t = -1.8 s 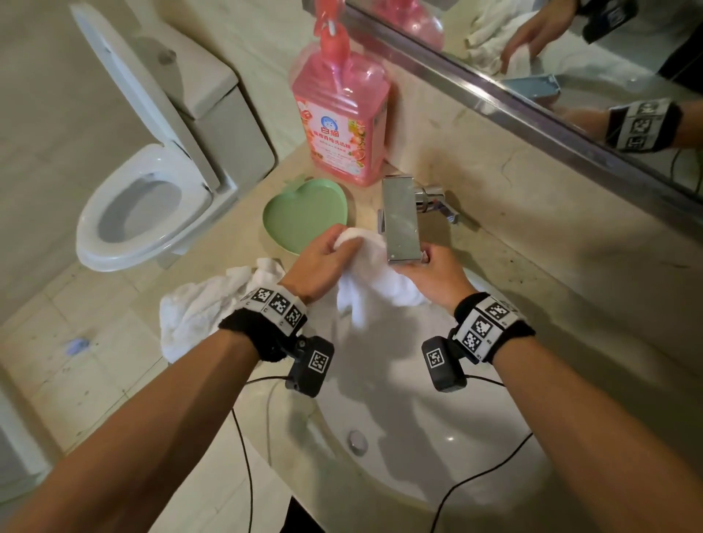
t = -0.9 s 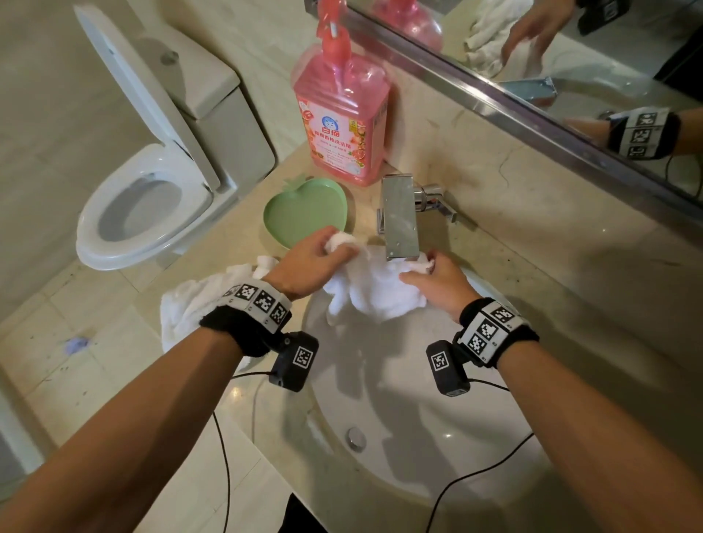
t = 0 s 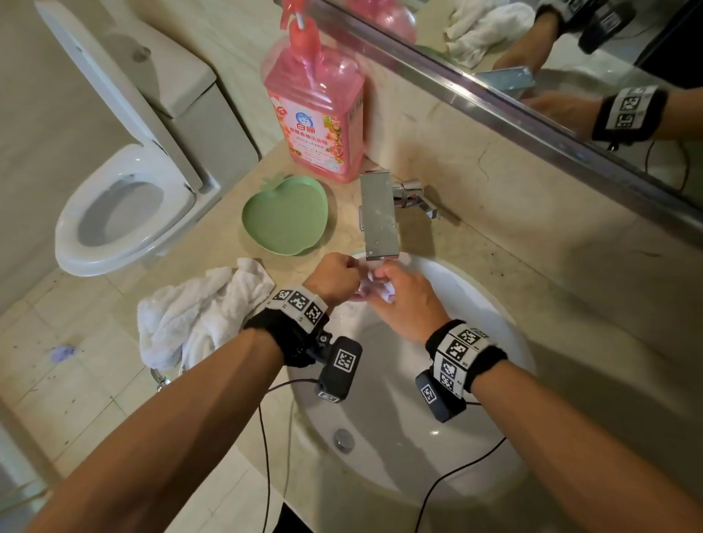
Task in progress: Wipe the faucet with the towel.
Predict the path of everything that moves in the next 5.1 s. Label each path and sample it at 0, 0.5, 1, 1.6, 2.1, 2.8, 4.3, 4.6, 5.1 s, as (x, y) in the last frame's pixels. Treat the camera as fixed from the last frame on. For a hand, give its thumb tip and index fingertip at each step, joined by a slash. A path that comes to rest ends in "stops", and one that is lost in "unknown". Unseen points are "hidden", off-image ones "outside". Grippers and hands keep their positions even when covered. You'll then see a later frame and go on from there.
small white towel: (378, 288) (372, 292) (364, 284) (376, 298) (407, 285) (338, 279) (369, 287) (371, 290) (397, 281)
left hand: (360, 273)/(366, 281) (349, 287)/(355, 258) (334, 257)/(325, 262) (352, 275)/(349, 278) (389, 253)/(394, 252) (328, 236)/(329, 258) (358, 278)/(346, 257) (360, 293)/(336, 261) (380, 262)/(377, 245)
right hand: (364, 291)/(372, 278) (392, 283)/(386, 276) (416, 261)/(405, 264) (430, 270)/(419, 275) (443, 271)/(440, 253) (369, 268)/(359, 261) (398, 293)/(393, 278) (399, 278)/(413, 262) (420, 289)/(416, 266)

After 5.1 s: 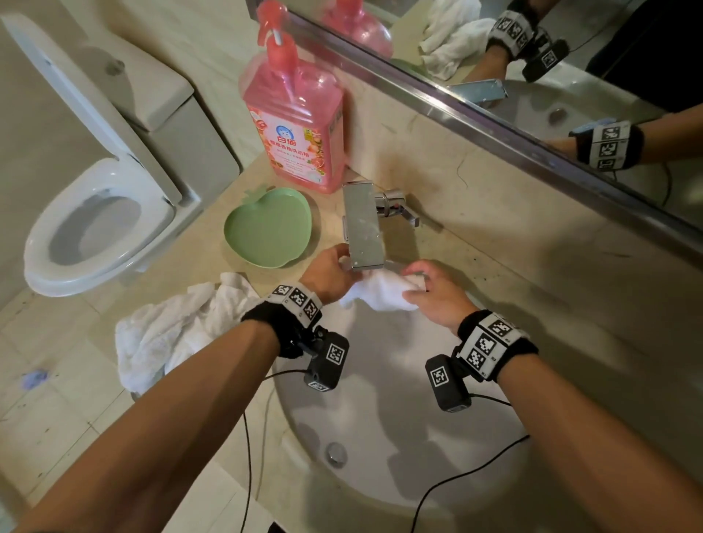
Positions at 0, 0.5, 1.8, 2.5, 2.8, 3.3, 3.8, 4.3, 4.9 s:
small white towel: (383, 290) (353, 289) (369, 292) (370, 293) (363, 289) (368, 289) (358, 284) (356, 287) (348, 286)
left hand: (366, 272)/(362, 255) (323, 306)/(330, 272) (357, 285)/(371, 276) (347, 287)/(354, 264) (351, 297)/(345, 266) (360, 285)/(353, 279) (366, 294)/(347, 270) (353, 300)/(352, 279) (352, 312)/(348, 262)
right hand: (406, 296)/(401, 274) (374, 294)/(370, 267) (373, 285)/(370, 252) (369, 292)/(386, 282) (357, 314)/(361, 288) (379, 295)/(382, 295) (357, 286)/(356, 284) (357, 295)/(356, 265) (356, 293)/(351, 274)

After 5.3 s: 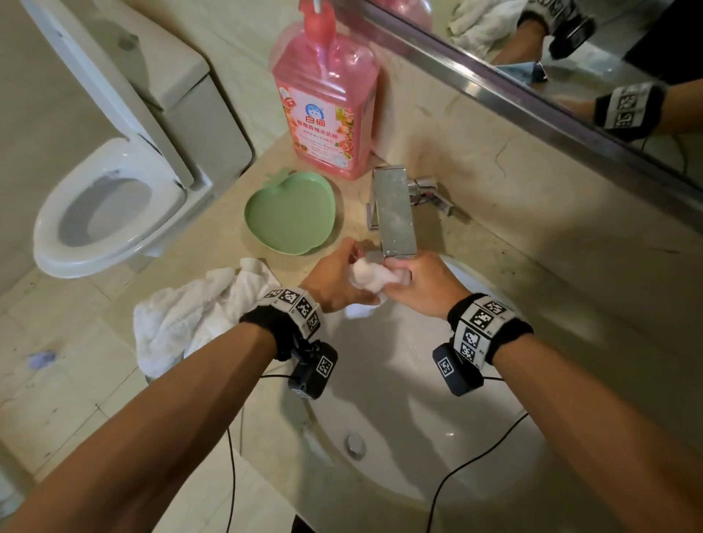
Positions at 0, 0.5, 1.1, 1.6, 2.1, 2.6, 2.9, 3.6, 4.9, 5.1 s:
small white towel: (372, 278) (396, 287) (382, 287) (387, 292) (398, 281) (398, 283) (392, 276) (392, 279) (392, 284) (392, 286)
left hand: (382, 299)/(366, 261) (395, 266)/(393, 254) (370, 265)/(359, 274) (382, 309)/(372, 281) (384, 305)/(372, 277) (386, 283)/(391, 272) (381, 276)/(376, 270) (389, 288)/(382, 269) (382, 259)/(380, 250) (381, 258)/(379, 255)
right hand: (387, 289)/(384, 286) (403, 287)/(412, 262) (412, 284)/(400, 260) (411, 284)/(395, 284) (408, 301)/(401, 263) (395, 309)/(400, 265) (383, 300)/(384, 278) (388, 298)/(389, 283) (411, 268)/(409, 249) (407, 266)/(401, 247)

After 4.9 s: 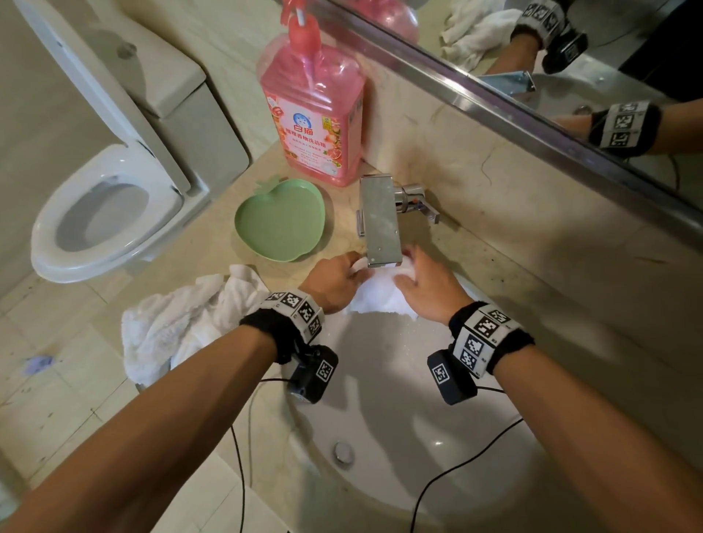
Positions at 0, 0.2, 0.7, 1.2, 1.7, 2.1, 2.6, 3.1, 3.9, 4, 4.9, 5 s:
small white towel: (380, 290) (380, 293) (367, 295) (375, 286) (389, 279) (402, 282) (380, 285) (391, 280) (366, 285) (370, 290) (375, 300) (372, 309)
left hand: (369, 266)/(368, 257) (369, 264)/(368, 262) (356, 281)/(367, 264) (366, 289)/(359, 270) (385, 310)/(374, 274) (392, 273)/(395, 273) (371, 280)/(367, 276) (384, 290)/(376, 262) (360, 276)/(349, 256) (365, 274)/(351, 265) (370, 265)/(373, 282) (372, 279)/(374, 286)
right hand: (398, 275)/(397, 255) (395, 273)/(389, 253) (381, 289)/(372, 263) (383, 287)/(386, 270) (401, 289)/(393, 268) (392, 296)/(404, 264) (372, 302)/(383, 289) (383, 291)/(394, 270) (369, 280)/(366, 263) (372, 278)/(367, 255) (384, 303)/(368, 293) (373, 313)/(362, 301)

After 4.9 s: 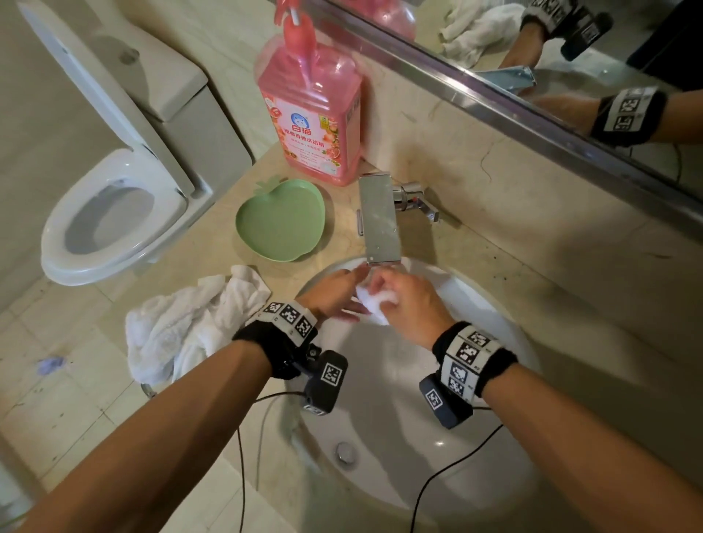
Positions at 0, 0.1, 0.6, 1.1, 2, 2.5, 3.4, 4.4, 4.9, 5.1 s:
small white towel: (376, 300) (372, 309) (372, 310) (395, 294) (381, 290) (349, 302) (372, 280) (369, 290) (378, 282) (387, 289)
left hand: (370, 264)/(374, 282) (373, 278)/(375, 286) (372, 288)/(390, 277) (362, 282)/(368, 277) (362, 268)/(351, 282) (330, 267)/(314, 295) (375, 287)/(377, 295) (367, 274)/(366, 274) (380, 314)/(373, 277) (376, 294)/(376, 281)
right hand: (385, 303)/(368, 292) (374, 312)/(363, 301) (386, 289)/(369, 272) (405, 268)/(420, 277) (410, 264)/(427, 281) (379, 277)/(397, 294) (373, 303)/(373, 272) (356, 295)/(362, 271) (396, 282)/(376, 256) (390, 296)/(402, 277)

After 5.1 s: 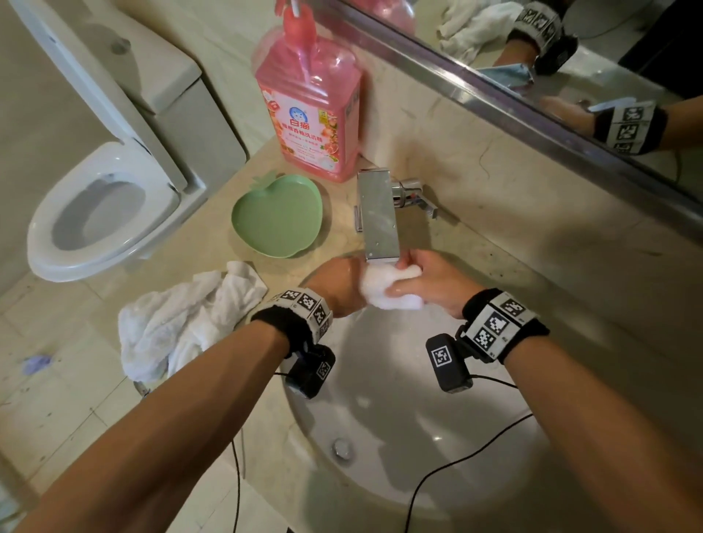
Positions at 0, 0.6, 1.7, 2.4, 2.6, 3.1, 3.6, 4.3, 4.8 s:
small white towel: (384, 286) (374, 286) (364, 280) (374, 282) (378, 288) (371, 288) (364, 291) (387, 279) (381, 279)
left hand: (374, 291)/(374, 278) (363, 285)/(358, 282) (359, 300)/(360, 273) (378, 283)/(371, 262) (382, 268)/(383, 256) (338, 275)/(343, 259) (330, 280)/(344, 285) (374, 308)/(366, 291) (364, 273)/(361, 277)
right hand: (388, 292)/(400, 273) (377, 299)/(382, 287) (365, 294)/(365, 260) (373, 281)/(380, 259) (382, 285)/(383, 269) (408, 284)/(392, 256) (396, 269)/(378, 263) (405, 284)/(394, 266) (366, 299)/(366, 275)

